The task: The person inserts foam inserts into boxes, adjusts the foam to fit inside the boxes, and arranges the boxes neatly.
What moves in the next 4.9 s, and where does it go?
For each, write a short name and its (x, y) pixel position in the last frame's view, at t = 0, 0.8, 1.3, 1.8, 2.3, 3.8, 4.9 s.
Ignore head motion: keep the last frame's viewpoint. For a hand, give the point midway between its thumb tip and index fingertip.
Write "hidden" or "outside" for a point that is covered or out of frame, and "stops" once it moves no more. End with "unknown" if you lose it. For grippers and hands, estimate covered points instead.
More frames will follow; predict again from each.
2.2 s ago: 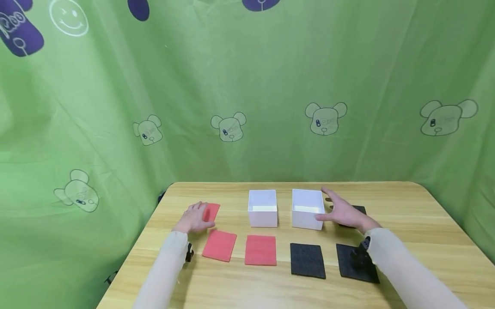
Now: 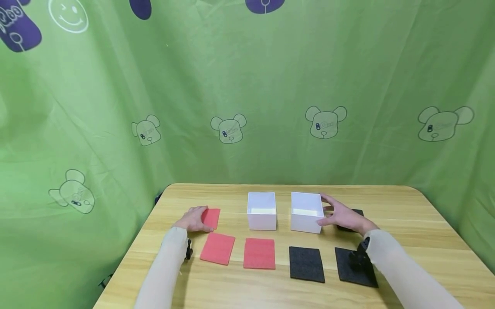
red foam square: (208, 218) (210, 221) (209, 212) (228, 202) (270, 205) (308, 208) (312, 209)
left hand: (223, 217) (223, 221) (221, 213) (241, 202) (281, 204) (319, 206) (323, 206)

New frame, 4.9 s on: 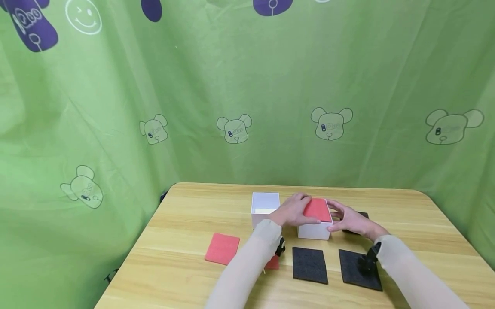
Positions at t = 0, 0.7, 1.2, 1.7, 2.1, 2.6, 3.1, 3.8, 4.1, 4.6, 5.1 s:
left hand: (328, 207) (328, 207) (328, 207) (322, 207) (320, 206) (318, 206) (316, 206) (326, 209) (329, 209) (334, 211) (335, 214)

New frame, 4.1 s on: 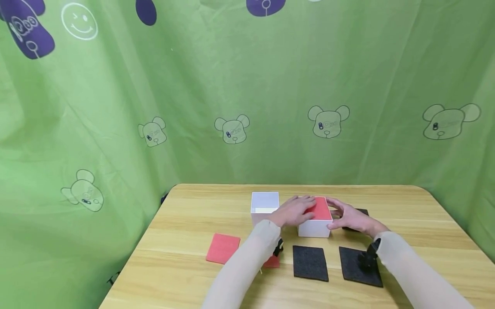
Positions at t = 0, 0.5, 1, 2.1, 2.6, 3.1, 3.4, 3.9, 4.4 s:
left hand: (328, 207) (333, 209) (334, 211) (320, 206) (272, 203) (237, 228) (238, 244) (240, 246) (242, 243)

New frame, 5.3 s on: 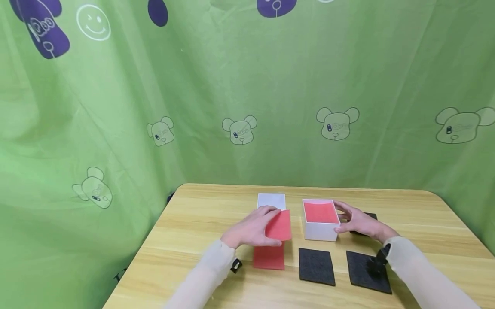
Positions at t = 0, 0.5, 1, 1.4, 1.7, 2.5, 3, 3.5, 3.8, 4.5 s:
red foam square: (277, 226) (304, 218) (320, 214) (323, 211) (324, 210) stops
left hand: (292, 224) (318, 217) (333, 214) (337, 211) (338, 210) (339, 211) stops

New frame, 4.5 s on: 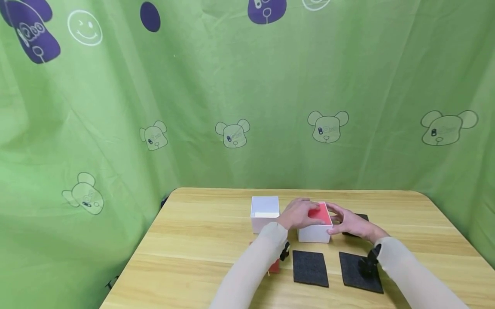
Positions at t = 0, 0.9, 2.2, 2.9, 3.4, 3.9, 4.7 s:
red foam square: (275, 267) (275, 267) (275, 267) (275, 267) (275, 267) (275, 267) (261, 259)
left hand: (333, 214) (324, 214) (329, 216) (334, 217) (319, 212) (298, 218) (277, 253)

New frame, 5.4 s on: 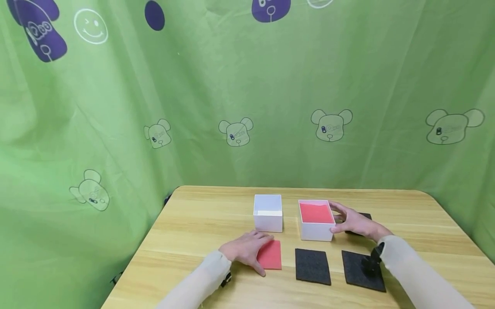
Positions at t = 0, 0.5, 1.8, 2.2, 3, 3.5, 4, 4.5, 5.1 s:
red foam square: (268, 255) (270, 257) (298, 232) (307, 221) (318, 213) (320, 211) stops
left hand: (282, 252) (285, 255) (310, 229) (318, 219) (327, 211) (331, 210) (333, 210) (335, 213) (336, 213)

